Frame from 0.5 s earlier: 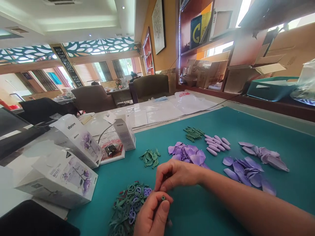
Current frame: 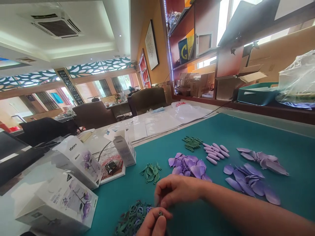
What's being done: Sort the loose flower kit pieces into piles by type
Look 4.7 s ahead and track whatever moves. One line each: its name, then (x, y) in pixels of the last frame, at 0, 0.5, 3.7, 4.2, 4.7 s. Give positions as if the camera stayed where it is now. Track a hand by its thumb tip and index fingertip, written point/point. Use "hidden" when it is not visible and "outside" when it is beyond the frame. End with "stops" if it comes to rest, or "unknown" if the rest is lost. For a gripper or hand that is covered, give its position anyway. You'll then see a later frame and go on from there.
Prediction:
straight green stem segment: hidden hidden hidden (170, 137) (164, 190)
small red connector pin: hidden (157, 196) hidden hidden (162, 204)
right hand: (160, 212)/(158, 208) (156, 195)/(159, 195) unknown

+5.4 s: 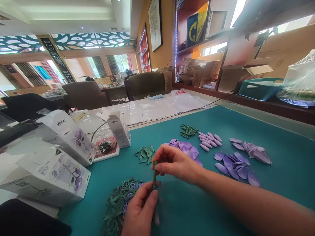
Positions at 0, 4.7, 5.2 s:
straight green stem segment: (155, 176) (152, 183) (152, 184)
right hand: (153, 171)/(155, 162) (150, 176)/(152, 173) (149, 178)/(152, 176)

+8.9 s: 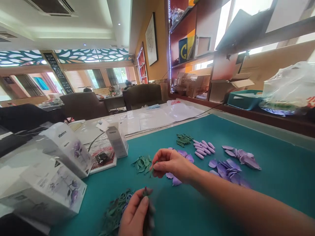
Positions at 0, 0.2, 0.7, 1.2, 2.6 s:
green stem assembly: hidden (143, 211) (148, 211) (149, 212) hidden
straight green stem segment: hidden (142, 193) (147, 194) (148, 195) (149, 200)
curved green stem segment: (150, 170) (148, 187) (152, 177) (153, 181) (152, 187)
small red connector pin: hidden (142, 188) (147, 189) (148, 190) hidden
right hand: (151, 168)/(154, 164) (151, 187)/(154, 180) (153, 183)/(152, 181) (151, 180)/(153, 172) (150, 183)/(156, 176)

